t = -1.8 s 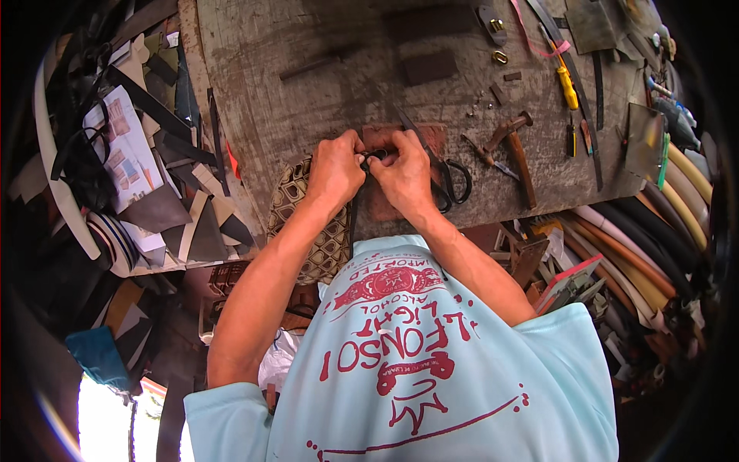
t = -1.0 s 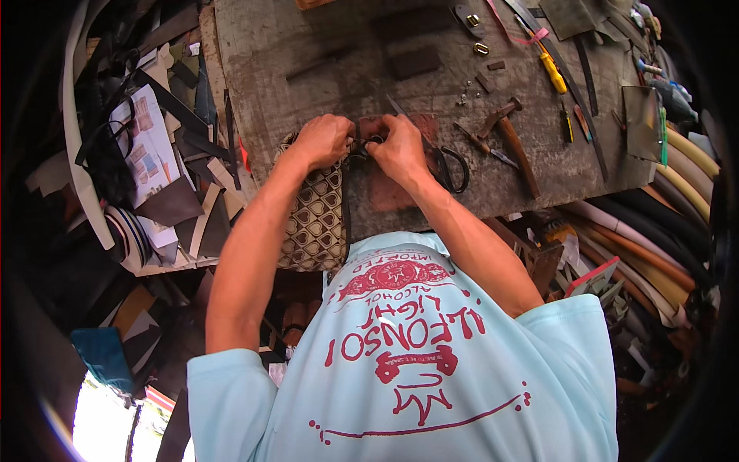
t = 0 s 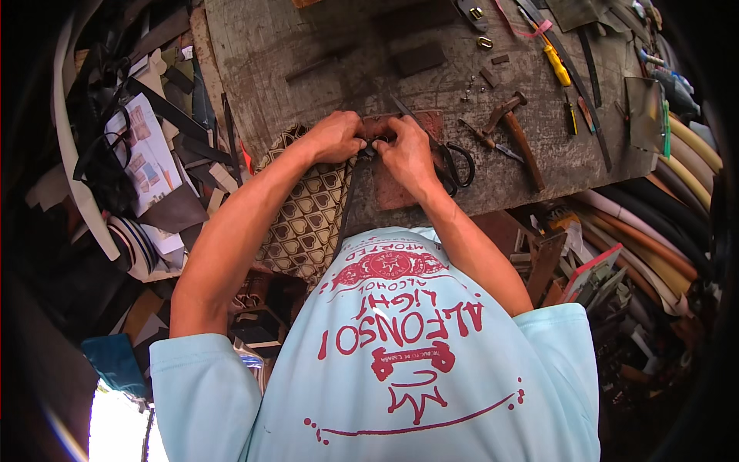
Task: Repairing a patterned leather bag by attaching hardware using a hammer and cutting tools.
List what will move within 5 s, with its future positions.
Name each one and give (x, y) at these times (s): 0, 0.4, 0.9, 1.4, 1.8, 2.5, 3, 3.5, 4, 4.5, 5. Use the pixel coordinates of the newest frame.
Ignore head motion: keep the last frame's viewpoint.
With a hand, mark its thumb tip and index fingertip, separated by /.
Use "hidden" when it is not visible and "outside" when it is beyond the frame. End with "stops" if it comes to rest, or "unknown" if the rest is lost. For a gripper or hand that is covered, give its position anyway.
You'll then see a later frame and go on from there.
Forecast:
right hand: (379, 144)/(380, 134) (379, 145)/(380, 134) (378, 144)/(380, 133) (379, 146)/(381, 132) (377, 150)/(382, 137) (379, 150)/(383, 138) (382, 145)/(386, 129) (511, 133)/(513, 128) (482, 96)/(484, 92) (383, 157)/(382, 149) (384, 155)/(385, 147)

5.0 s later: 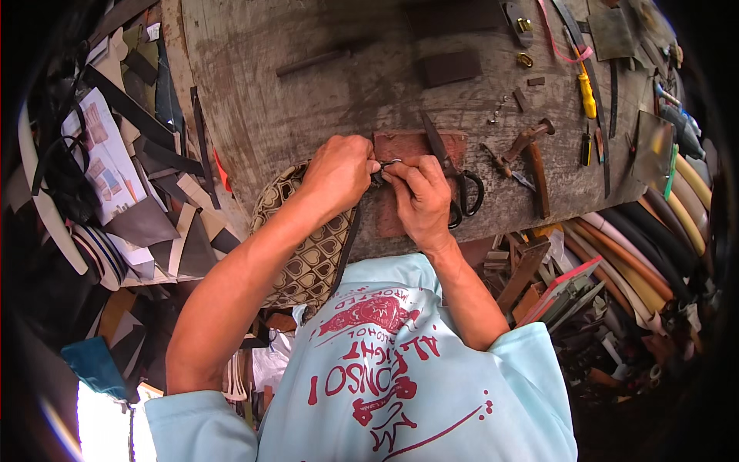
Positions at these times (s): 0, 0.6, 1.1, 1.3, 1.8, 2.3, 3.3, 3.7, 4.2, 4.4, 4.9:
patterned leather bag: (312, 245) (313, 246) (314, 244) (316, 242) (314, 231) (299, 229) (300, 215) (295, 219) (304, 230) (307, 230) (309, 235)
left hand: (377, 164)/(367, 165) (377, 165)/(367, 165) (371, 163)/(368, 164) (376, 163)/(373, 163) (377, 157)/(370, 154) (367, 152)/(360, 149) (371, 148)/(360, 147) (360, 154)/(353, 153) (375, 153)/(367, 151) (375, 157)/(365, 155) (376, 162)/(368, 159)
right hand: (391, 175)/(395, 169) (391, 176)/(399, 169) (395, 166)/(397, 146) (395, 164)/(398, 149) (388, 159)/(395, 145) (388, 160)/(396, 149) (425, 158)/(428, 151) (415, 163)/(419, 159) (385, 168)/(388, 163) (384, 170)/(389, 164) (386, 176)/(391, 166)

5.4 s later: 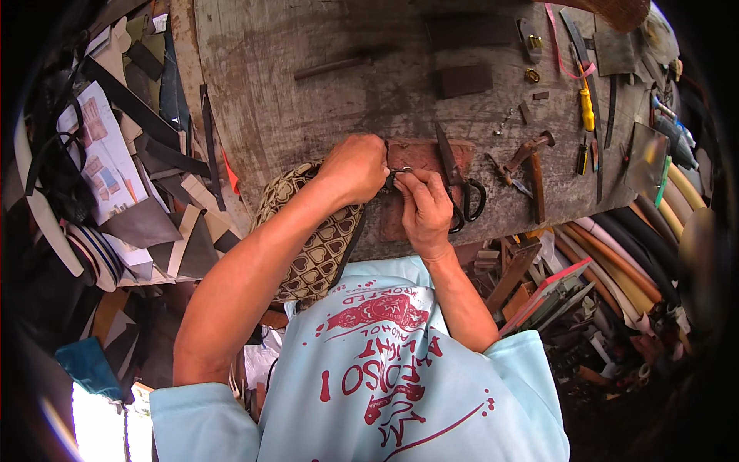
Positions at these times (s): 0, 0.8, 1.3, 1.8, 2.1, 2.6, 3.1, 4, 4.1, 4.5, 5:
patterned leather bag: (316, 238) (314, 240) (311, 237) (318, 238) (315, 223) (301, 217) (305, 220) stops
wooden-handled hammer: (538, 173) (538, 173) (538, 173) (538, 173) (538, 173) (538, 173) (532, 170) (413, 206) (414, 207) (422, 207) (444, 212)
left hand: (385, 170)/(376, 168) (385, 172)/(377, 172) (385, 173)/(377, 175) (380, 164)/(376, 164) (384, 163)/(377, 155) (376, 159)/(366, 153) (378, 158)/(370, 153) (380, 157)/(374, 150) stops
right hand: (401, 184)/(404, 176) (400, 185)/(404, 178) (404, 182)/(414, 180) (399, 169)/(405, 153) (393, 162)/(400, 157) (384, 153)/(389, 145) (516, 162)/(533, 148) (401, 207)/(426, 180) (403, 208)/(427, 181) (404, 208)/(427, 182) (418, 218)/(451, 192)

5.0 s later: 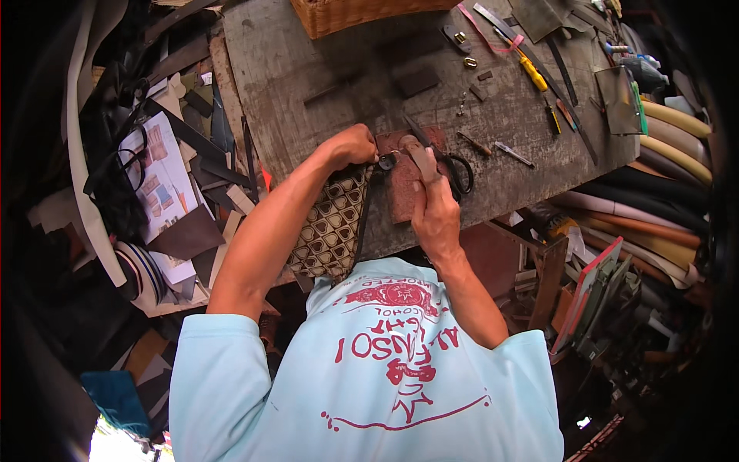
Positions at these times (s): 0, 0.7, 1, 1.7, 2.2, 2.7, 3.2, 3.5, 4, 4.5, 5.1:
wooden-handled hammer: (428, 173) (495, 155) (523, 146) stops
left hand: (376, 159)/(376, 157) (373, 157)/(373, 156) (369, 151)/(367, 152) (381, 158)/(364, 156) (380, 157)/(364, 154) (381, 151)/(374, 141) (372, 156)/(376, 150) stops
right hand: (412, 187)/(424, 150) (474, 160)/(489, 134) (518, 136)/(525, 121) (387, 188)/(387, 163) (396, 186)/(394, 163) (394, 189)/(393, 164) (392, 190)/(389, 163) (390, 191)/(388, 163) (388, 192)/(385, 167) (390, 191)/(389, 163) (392, 193)/(391, 165)

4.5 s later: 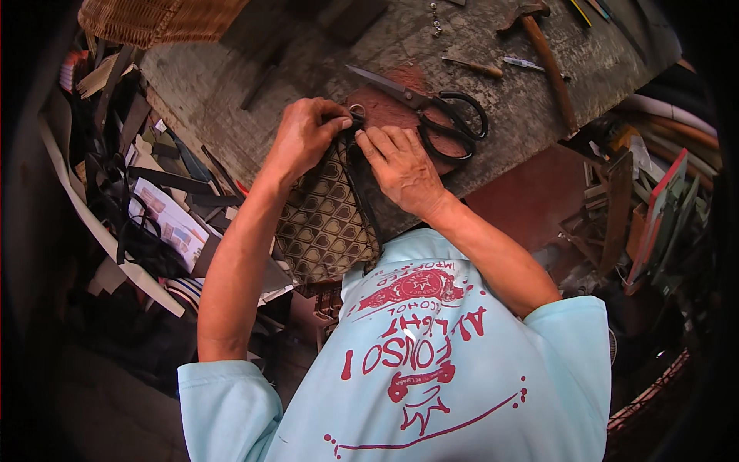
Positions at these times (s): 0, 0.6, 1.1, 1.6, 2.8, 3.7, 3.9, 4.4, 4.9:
patterned leather bag: (323, 214) (327, 217) (330, 222) (326, 218) (261, 234) (285, 184) (292, 204) (278, 213) (256, 214)
left hand: (347, 120)/(345, 113) (349, 123)/(348, 115) (353, 129)/(348, 113) (332, 135)/(326, 113) (241, 297)/(236, 294) (256, 295)/(251, 266) (254, 299)/(248, 271) (291, 291)/(257, 275) (301, 286)/(260, 274)
right hand: (378, 163)/(365, 132) (383, 164)/(368, 133) (389, 161)/(367, 134) (357, 150)/(358, 133) (279, 285)/(262, 281) (312, 262)/(295, 242) (436, 74)/(434, 64) (455, 34)/(452, 28) (293, 263)/(254, 249)

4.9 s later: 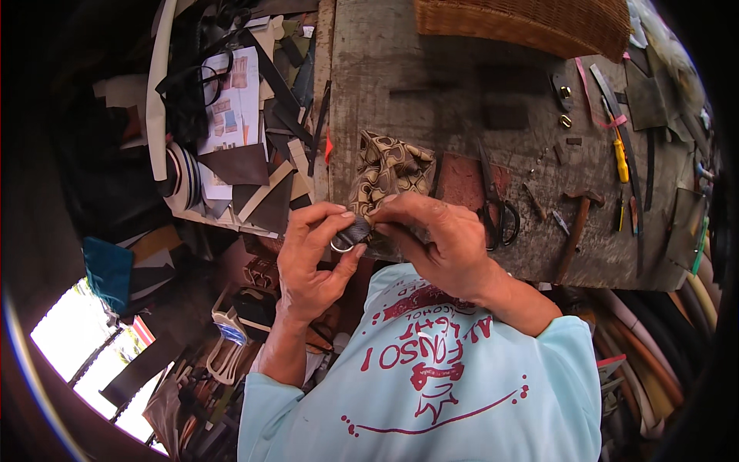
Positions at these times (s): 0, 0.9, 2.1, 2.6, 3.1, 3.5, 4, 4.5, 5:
patterned leather bag: (393, 179) (398, 172) (420, 132) (376, 210) (398, 241) stops
left hand: (360, 246)/(351, 216) (369, 235)/(359, 201) (390, 182)/(383, 144) (387, 161)/(387, 141) (434, 177)/(433, 172) (432, 176)/(432, 169) (438, 165)/(439, 159) stops
right hand: (387, 229)/(393, 202) (383, 235)/(387, 201) (403, 176)/(418, 129) (402, 163)/(415, 126) (448, 176)/(456, 157) (453, 177)/(456, 171) (453, 173)/(454, 169) stops

